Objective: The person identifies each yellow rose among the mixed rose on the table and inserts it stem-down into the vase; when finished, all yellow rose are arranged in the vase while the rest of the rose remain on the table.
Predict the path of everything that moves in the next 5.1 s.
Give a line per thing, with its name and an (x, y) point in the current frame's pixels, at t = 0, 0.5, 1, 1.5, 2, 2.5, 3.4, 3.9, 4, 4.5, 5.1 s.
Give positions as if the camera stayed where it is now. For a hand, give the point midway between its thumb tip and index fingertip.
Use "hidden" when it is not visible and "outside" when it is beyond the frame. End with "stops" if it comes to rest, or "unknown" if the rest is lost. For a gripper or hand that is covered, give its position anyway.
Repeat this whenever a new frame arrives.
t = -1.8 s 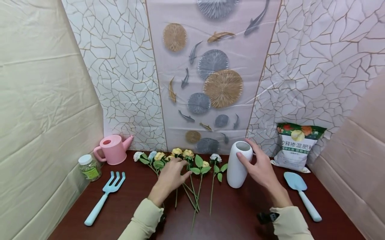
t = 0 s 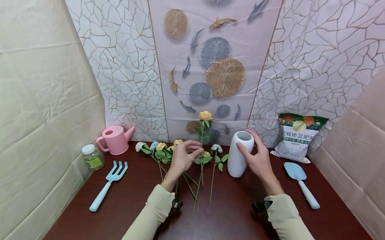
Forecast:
yellow rose: (203, 131) (214, 113) (219, 84) (250, 106) (255, 120) (255, 128) stops
yellow rose: (204, 161) (204, 161) (204, 161) (204, 161) (204, 161) (204, 161) (204, 161) (204, 163) (204, 162) (206, 154) (203, 141)
left hand: (206, 147) (219, 131) (230, 104) (245, 122) (245, 130) (220, 141) (205, 172) (205, 175) (206, 174) (210, 163) (208, 152)

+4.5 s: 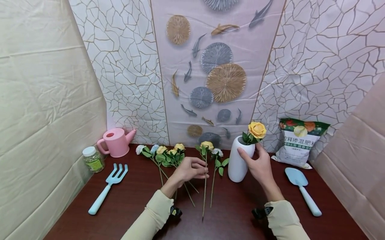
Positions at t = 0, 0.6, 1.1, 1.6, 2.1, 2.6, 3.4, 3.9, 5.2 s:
yellow rose: (206, 158) (204, 144) (206, 136) (205, 101) (221, 95) (235, 108) (242, 125) stops
left hand: (211, 167) (208, 156) (211, 151) (218, 121) (231, 114) (241, 125) (238, 133) (210, 142) (181, 166)

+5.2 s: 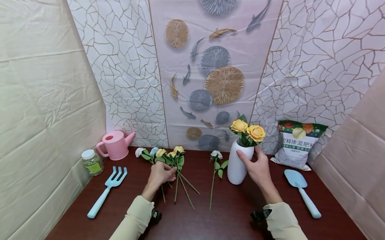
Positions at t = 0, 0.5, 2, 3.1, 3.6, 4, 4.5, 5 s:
yellow rose: (165, 159) (166, 158) (189, 132) (207, 106) (215, 112) (220, 117) (228, 124) (234, 122)
left hand: (180, 169) (181, 168) (201, 148) (225, 122) (232, 128) (238, 135) stops

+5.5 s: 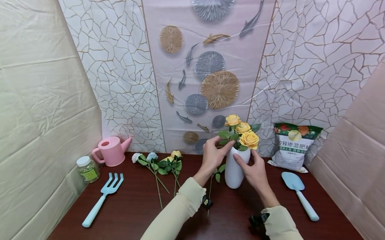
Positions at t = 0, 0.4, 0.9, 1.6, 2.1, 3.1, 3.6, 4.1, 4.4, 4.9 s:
yellow rose: (177, 163) (177, 163) (177, 163) (177, 163) (177, 164) (183, 150) (183, 131) (185, 111) (192, 109) (207, 116)
left hand: (235, 140) (220, 146) (184, 156) (179, 174) (180, 180) (188, 169) (198, 149) (211, 127) (218, 125) (229, 133)

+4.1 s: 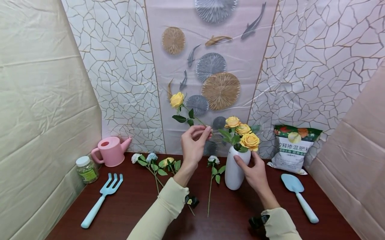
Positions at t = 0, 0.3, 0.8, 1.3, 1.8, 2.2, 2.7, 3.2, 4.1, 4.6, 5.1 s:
yellow rose: (186, 112) (194, 110) (208, 117) (216, 124) (214, 124) (220, 122) (229, 121) stops
left hand: (213, 128) (219, 126) (230, 134) (236, 143) (229, 136) (229, 130) (236, 134) (237, 138) (204, 152) (178, 166) (180, 175)

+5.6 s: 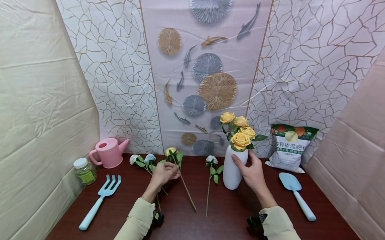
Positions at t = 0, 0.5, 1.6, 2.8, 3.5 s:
yellow rose: (175, 161) (172, 136) (197, 115) (228, 124) (228, 122)
left hand: (182, 166) (184, 143) (208, 122) (232, 136) (232, 131)

